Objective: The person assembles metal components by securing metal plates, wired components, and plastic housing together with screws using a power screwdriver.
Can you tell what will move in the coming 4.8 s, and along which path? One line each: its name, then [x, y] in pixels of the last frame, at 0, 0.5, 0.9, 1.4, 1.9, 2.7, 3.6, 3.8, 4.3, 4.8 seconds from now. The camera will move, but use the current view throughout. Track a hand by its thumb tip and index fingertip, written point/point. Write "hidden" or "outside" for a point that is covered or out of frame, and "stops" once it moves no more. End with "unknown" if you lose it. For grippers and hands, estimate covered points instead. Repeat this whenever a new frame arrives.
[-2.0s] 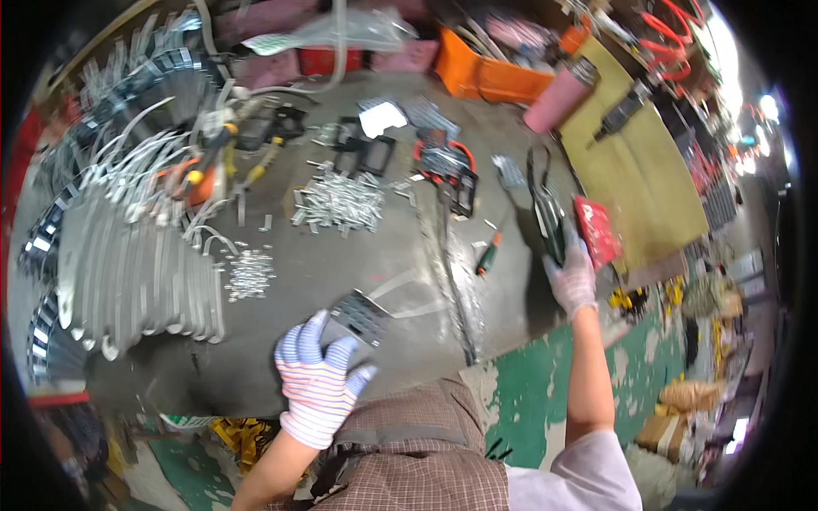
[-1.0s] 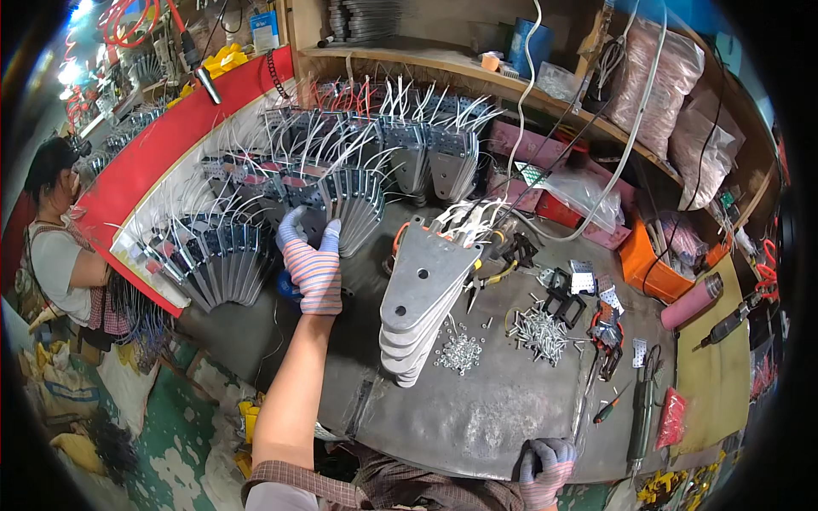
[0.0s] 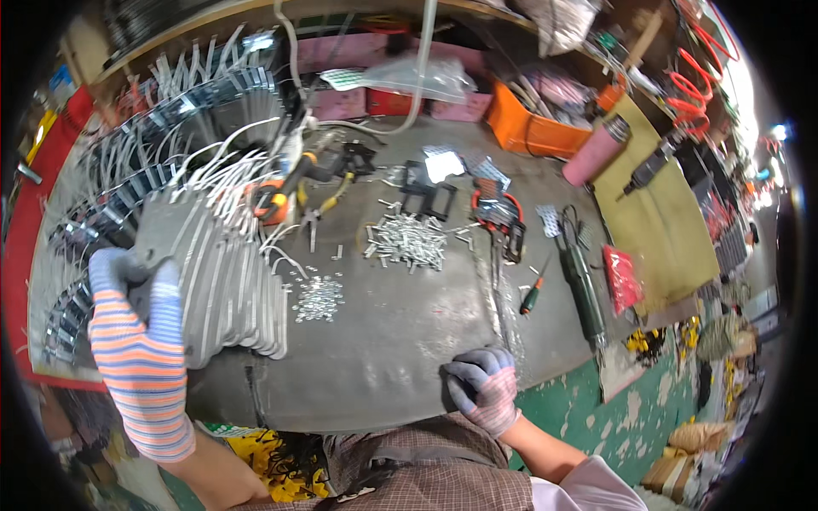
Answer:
grey wired heating plate: [151, 236] [383, 391] [387, 387] [416, 400] [357, 375] [380, 382] [383, 380] [365, 381] [388, 386] [400, 359]
perforated metal bracket: [492, 204] [517, 211] [452, 361] [415, 356] [351, 335] [373, 341] [381, 358] [355, 334] [382, 337] [413, 337]
small silver screw: hidden hidden hidden hidden hidden [425, 286] [425, 286] [419, 303] [401, 352] hidden
left hand: [159, 274]/[138, 263] [371, 416]/[374, 359] [382, 376]/[384, 352] [414, 385]/[420, 367] [336, 349]/[345, 343] [355, 354]/[366, 342] [379, 365]/[368, 351] [338, 353]/[354, 346] [374, 356]/[379, 347] [409, 369]/[393, 348]
right hand: [454, 381]/[454, 367] [512, 215]/[520, 194] [464, 350]/[468, 340] [420, 348]/[431, 334] [438, 300]/[437, 284] [412, 340]/[414, 335] [407, 354]/[413, 348] [414, 310]/[425, 296] [415, 360]/[410, 348] [401, 371]/[415, 357]

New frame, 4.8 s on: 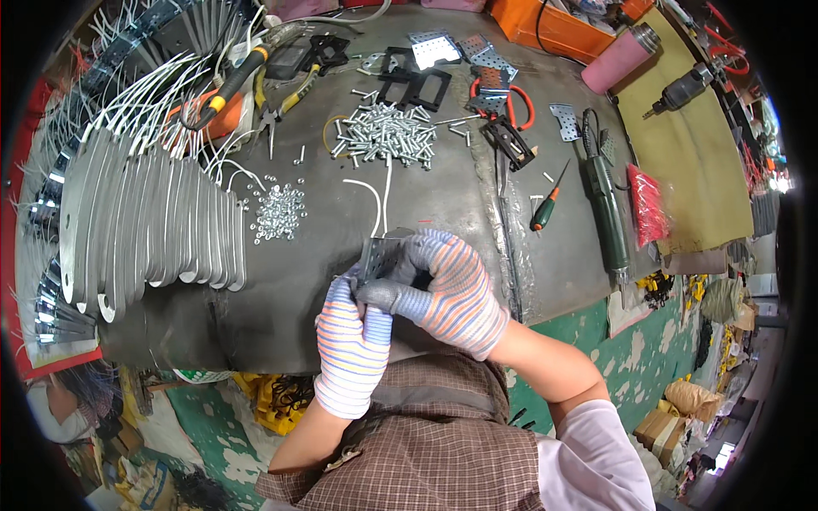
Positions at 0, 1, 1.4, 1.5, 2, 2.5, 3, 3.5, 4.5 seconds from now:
green power screwdriver: [606, 211] [606, 211] [606, 211] [606, 211] [606, 211] [606, 211] [606, 211] [606, 211] [547, 290]
grey wired heating plate: [372, 284] [573, 285] [526, 278] [518, 283] [491, 295] [462, 309] [450, 306] [438, 323] [433, 328]
perforated metal bracket: [381, 255] [581, 243] [516, 231] [507, 234] [476, 251] [444, 257] [432, 265] [443, 285] [434, 281]
perforated metal bracket: [493, 83] [488, 79] [396, 280] [394, 281] [415, 279] [427, 279] [414, 280] [422, 281] [413, 281]
left hand: [385, 296]/[367, 269] [482, 109]/[493, 91] [365, 298]/[358, 261] [349, 309]/[346, 280] [403, 280]/[389, 266] [401, 277]/[387, 275] [399, 276]/[379, 267] [432, 315]/[419, 302] [421, 318]/[410, 304]
right hand: [370, 300]/[391, 281] [565, 306]/[596, 263] [540, 304]/[538, 233] [531, 306]/[527, 236] [505, 326]/[505, 252] [465, 341]/[461, 265] [454, 348]/[456, 285] [575, 231]/[601, 205] [591, 277]/[570, 244]

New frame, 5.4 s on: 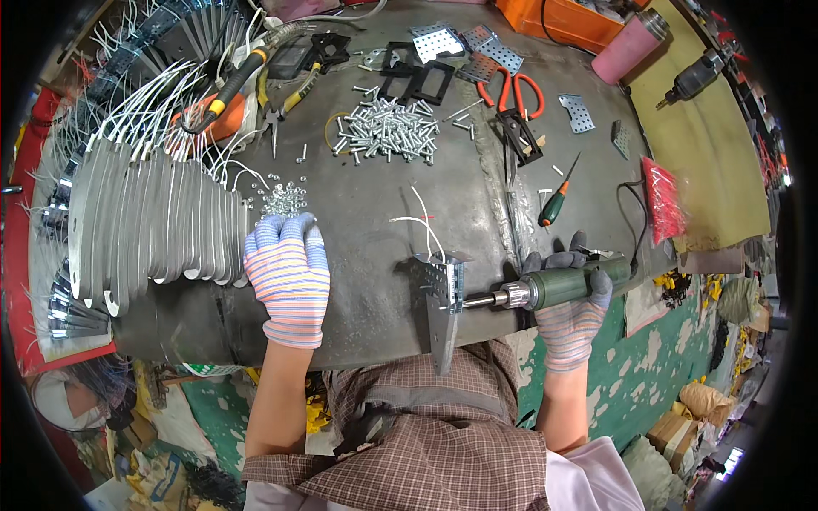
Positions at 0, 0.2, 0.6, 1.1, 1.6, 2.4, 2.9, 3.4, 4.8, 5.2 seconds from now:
green power screwdriver: [562, 285] [564, 286] [560, 287] [560, 290] [561, 290] [562, 288] [562, 286] [560, 288] [579, 294] [571, 292]
grey wired heating plate: [442, 326] [443, 327] [439, 328] [440, 329] [442, 329] [441, 329] [442, 328] [440, 329] [435, 302] [443, 279]
perforated metal bracket: [455, 284] [456, 284] [447, 279] [444, 279] [444, 279] [447, 280] [443, 277] [440, 276] [452, 350] [461, 330]
perforated metal bracket: [433, 280] [435, 280] [430, 278] [428, 279] [428, 280] [425, 280] [426, 279] [423, 279] [430, 351] [442, 332]
left hand: [307, 230]/[300, 215] [313, 227]/[307, 216] [402, 312]/[398, 295] [421, 320]/[412, 301] [422, 319]/[416, 306] [407, 323]/[412, 310] [412, 312]/[416, 296] [427, 318]/[417, 307] [413, 361]/[416, 338] [364, 299]/[375, 282]
right hand: [601, 273]/[583, 233] [603, 273]/[581, 235] [604, 276]/[588, 234] [603, 280]/[593, 245] [605, 283]/[596, 244] [603, 278]/[591, 235] [603, 273]/[588, 243] [601, 279]/[593, 242] [627, 286]/[604, 233] [609, 283]/[585, 242]

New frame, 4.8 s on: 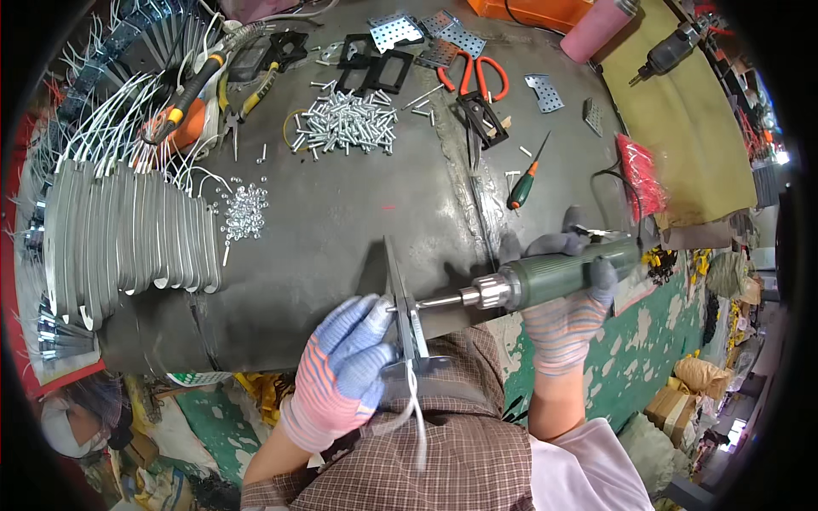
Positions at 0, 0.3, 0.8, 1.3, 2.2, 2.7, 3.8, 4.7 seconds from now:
green power screwdriver: [552, 276] [546, 274] [539, 270] [534, 272] [532, 275] [552, 261] [592, 180] [592, 180]
grey wired heating plate: [399, 294] [412, 269] [403, 269] [398, 272] [391, 275] [403, 272] [133, 358] [145, 340]
perforated metal bracket: [421, 342] [434, 320] [421, 320] [416, 323] [407, 326] [423, 325] hidden hidden
perforated metal bracket: [401, 345] [416, 324] [408, 324] [404, 326] [395, 329] [414, 329] [121, 340] [137, 313]
left hand: [384, 356]/[383, 332] [329, 296]/[338, 277] [268, 222]/[263, 205] [347, 295]/[338, 275] [388, 317]/[374, 309] [389, 304]/[397, 270] [159, 348]/[140, 353] unknown
right hand: [605, 264]/[576, 209] [586, 262]/[558, 220] [581, 256]/[554, 212] [584, 259]/[555, 213] [583, 266]/[568, 223] [613, 242]/[578, 198] [449, 278]/[450, 250] [439, 164]/[443, 137]

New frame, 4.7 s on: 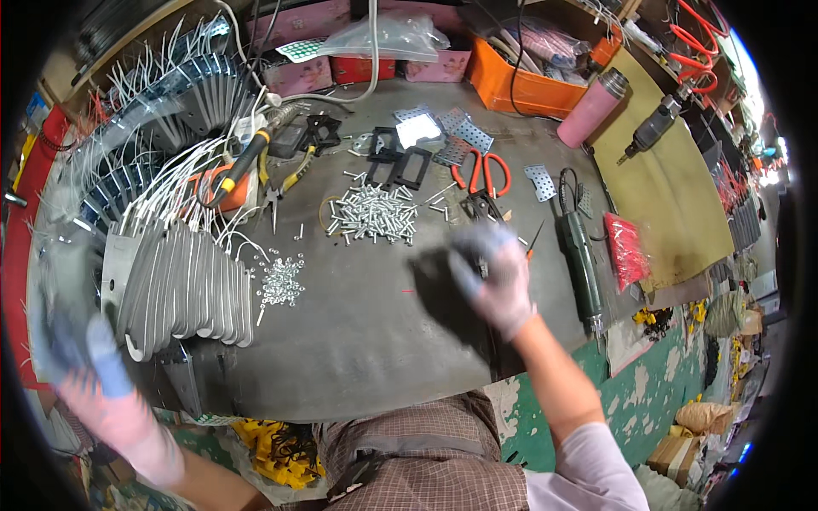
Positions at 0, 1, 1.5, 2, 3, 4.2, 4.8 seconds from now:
grey wired heating plate: [67, 300] [377, 376] [333, 368] [326, 366] [350, 365] [360, 351] [431, 306]
perforated metal bracket: [451, 152] [378, 332] [322, 323] [312, 320] [334, 319] [379, 319] [419, 286]
left hand: [92, 321]/[54, 291] [373, 369]/[377, 337] [307, 343]/[323, 330] [298, 341]/[315, 325] [316, 342]/[333, 324] [372, 355]/[359, 330] [453, 339]/[431, 302]
right hand: [454, 257]/[458, 234] [396, 324]/[404, 310] [389, 270]/[399, 254] [400, 250]/[397, 232] [409, 236]/[412, 219] [376, 360]/[381, 344] [432, 348]/[433, 301]

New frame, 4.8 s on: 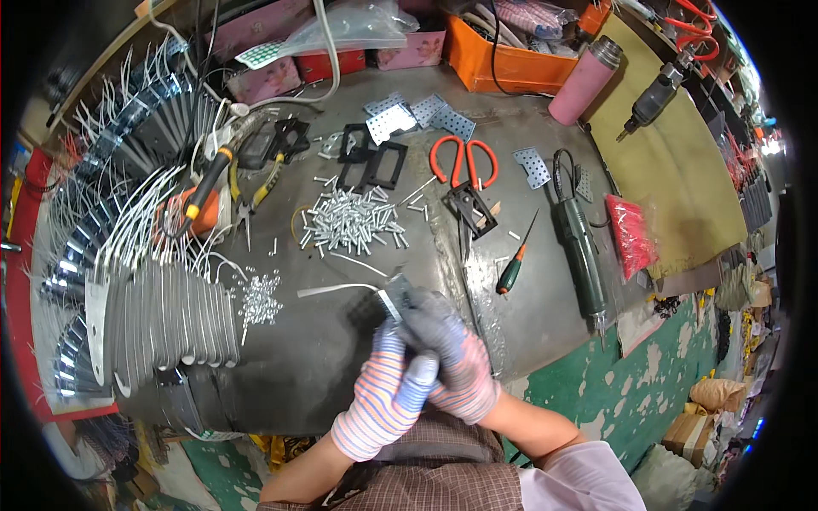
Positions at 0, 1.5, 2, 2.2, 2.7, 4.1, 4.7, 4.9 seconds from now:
green power screwdriver: [582, 255] [582, 255] [582, 255] [582, 255] [582, 255] [611, 295] [517, 347] [517, 346]
grey wired heating plate: [406, 319] [470, 346] [428, 375] [422, 376] [417, 378] [404, 397] stops
perforated metal bracket: [399, 293] [456, 307] [411, 333] [406, 331] [396, 337] [398, 356] stops
perforated metal bracket: [390, 121] [390, 370] [390, 349] [384, 354] [385, 355] [383, 359] [385, 353] [386, 352]
left hand: [431, 356]/[409, 312] [379, 350]/[381, 333] [367, 346]/[351, 346] [360, 349]/[344, 352] [360, 353]/[345, 354] [398, 385]/[384, 374] stops
right hand: [413, 362]/[408, 315] [472, 372]/[486, 311] [435, 398]/[429, 333] [427, 400]/[423, 335] [421, 408]/[415, 347] [620, 283]/[607, 254] [562, 332]/[537, 300] [560, 332]/[537, 298]

